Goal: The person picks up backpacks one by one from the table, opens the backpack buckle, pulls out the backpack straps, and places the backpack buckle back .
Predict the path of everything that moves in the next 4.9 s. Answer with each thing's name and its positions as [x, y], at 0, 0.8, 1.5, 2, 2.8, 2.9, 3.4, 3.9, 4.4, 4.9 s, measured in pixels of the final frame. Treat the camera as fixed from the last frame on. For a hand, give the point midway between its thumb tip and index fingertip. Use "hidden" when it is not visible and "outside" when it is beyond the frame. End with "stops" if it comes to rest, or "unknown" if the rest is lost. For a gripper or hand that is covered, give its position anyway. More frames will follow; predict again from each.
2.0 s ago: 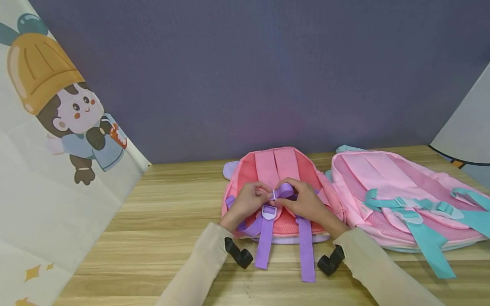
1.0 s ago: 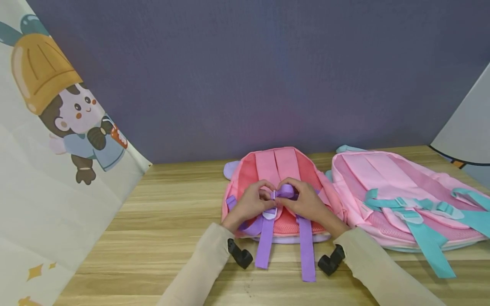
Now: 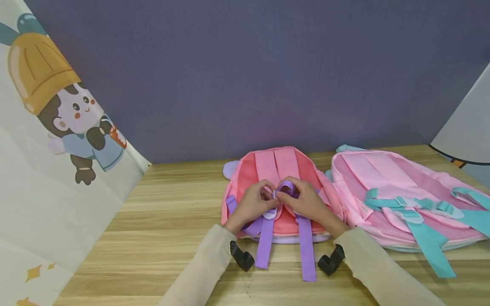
right hand: [279, 194] [286, 185] [295, 176] [307, 172] [328, 169] [329, 170] [327, 165] [296, 193] [286, 201] [281, 200]

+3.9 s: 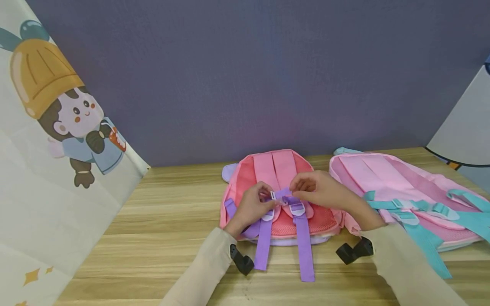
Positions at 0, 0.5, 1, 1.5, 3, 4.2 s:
right hand: [295, 195] [286, 203] [281, 202] [281, 200] [286, 194] [283, 197]

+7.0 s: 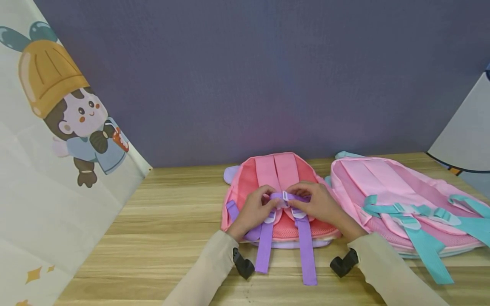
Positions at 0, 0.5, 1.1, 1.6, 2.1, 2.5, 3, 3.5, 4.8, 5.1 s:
left hand: [281, 199] [278, 199] [278, 202] [273, 203] [276, 201] [275, 203] stops

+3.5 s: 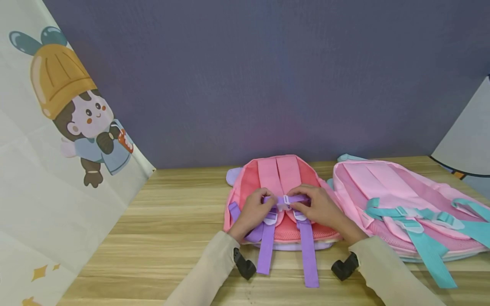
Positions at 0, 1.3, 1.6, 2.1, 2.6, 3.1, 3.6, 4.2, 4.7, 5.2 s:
coral pink backpack with purple straps: [281, 202] [282, 202] [281, 202] [281, 202] [282, 202] [281, 201] [281, 201] [282, 202] [269, 206] [255, 209]
left hand: [278, 201] [276, 200] [275, 201] [271, 199] [276, 196] [277, 193] [277, 194] [275, 199] [258, 206] [243, 209]
right hand: [291, 201] [292, 201] [293, 201] [293, 200] [295, 198] [301, 192] [312, 185] [330, 195] [319, 203] [305, 208]

